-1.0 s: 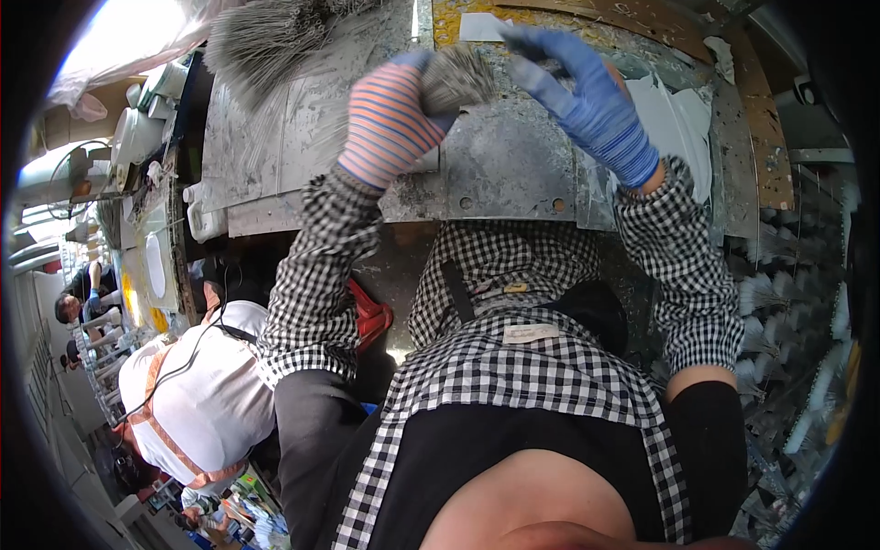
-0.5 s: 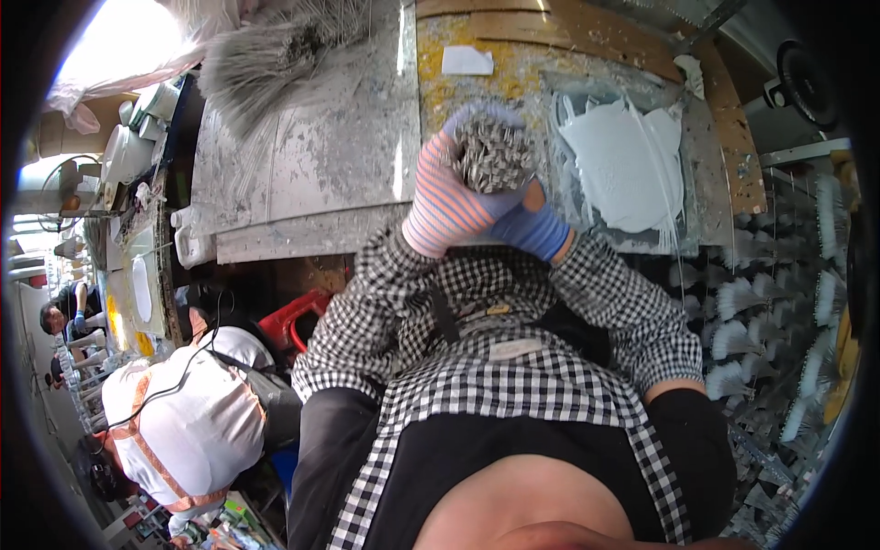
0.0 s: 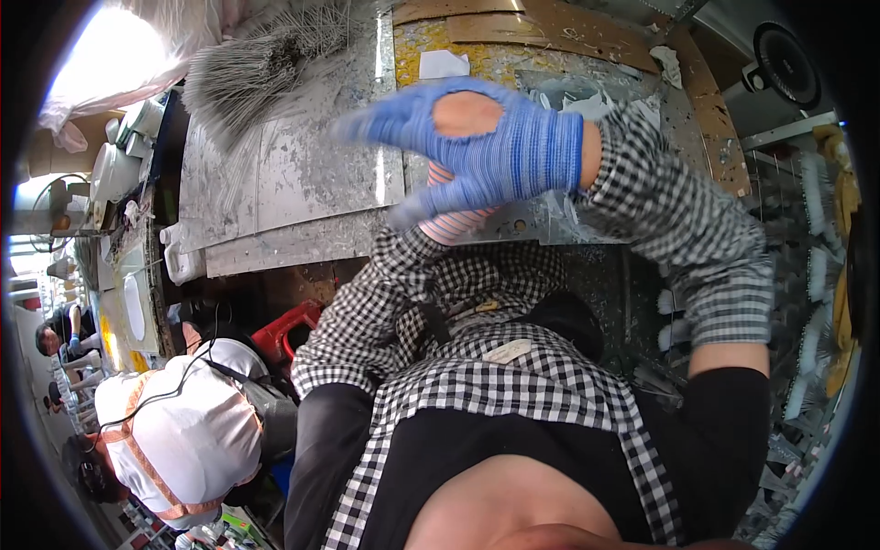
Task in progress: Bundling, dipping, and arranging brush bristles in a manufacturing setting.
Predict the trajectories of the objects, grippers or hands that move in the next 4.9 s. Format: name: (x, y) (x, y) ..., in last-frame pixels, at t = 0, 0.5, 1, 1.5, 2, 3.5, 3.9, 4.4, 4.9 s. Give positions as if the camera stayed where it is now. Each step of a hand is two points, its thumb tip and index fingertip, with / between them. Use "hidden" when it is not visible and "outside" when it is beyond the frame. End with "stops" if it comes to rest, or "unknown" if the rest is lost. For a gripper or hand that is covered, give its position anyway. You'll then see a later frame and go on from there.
bundle of grey bristles: (445, 135) (421, 123) (477, 200) (482, 225) (462, 228) (364, 245) (366, 249) (398, 247) (438, 238)
bundle of grey bristles: hidden hidden hidden hidden hidden (494, 167) (538, 97) (509, 153) (470, 222)
left hand: (499, 169)/(484, 135) (492, 114)/(470, 100) (474, 244)/(472, 184) (485, 263)/(487, 223) (475, 294)/(468, 282) (397, 297)/(389, 283) (373, 304)/(371, 292) (428, 311)/(422, 295) (486, 283)/(483, 277)
right hand: (391, 214)/(341, 123) (463, 214)/(469, 85) (471, 228)/(465, 178) (515, 225)/(469, 224) (474, 300)/(471, 274) (531, 240)/(531, 229) (534, 191)/(541, 149) (522, 242)/(524, 220) (481, 290)/(482, 282)

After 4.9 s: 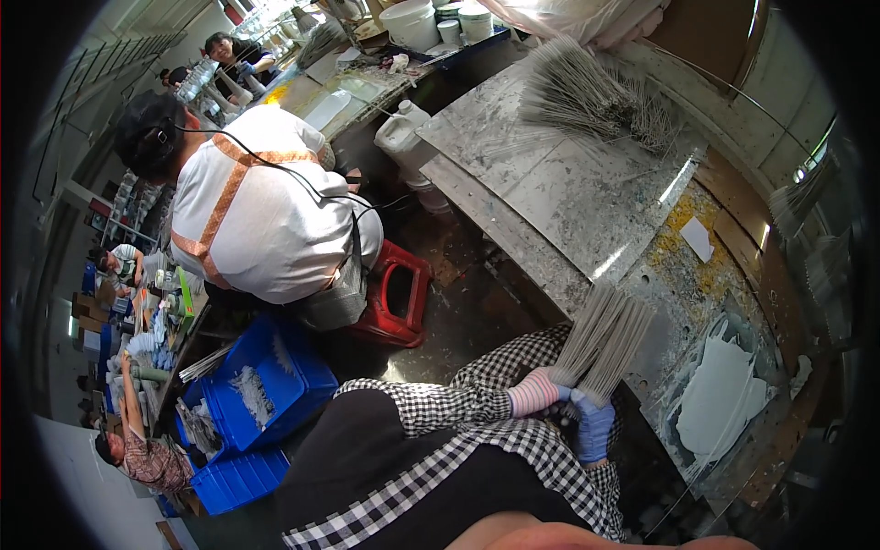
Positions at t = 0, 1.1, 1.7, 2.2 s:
bundle of grey bristles: (583, 337) (628, 348) (607, 371) (676, 297)
left hand: (577, 396)/(576, 390) (567, 446)/(597, 365) (596, 390)/(659, 335) (689, 323)/(700, 293)
right hand: (576, 396)/(579, 393) (571, 410)/(582, 394) (539, 418)/(538, 393) (621, 322)/(653, 298)

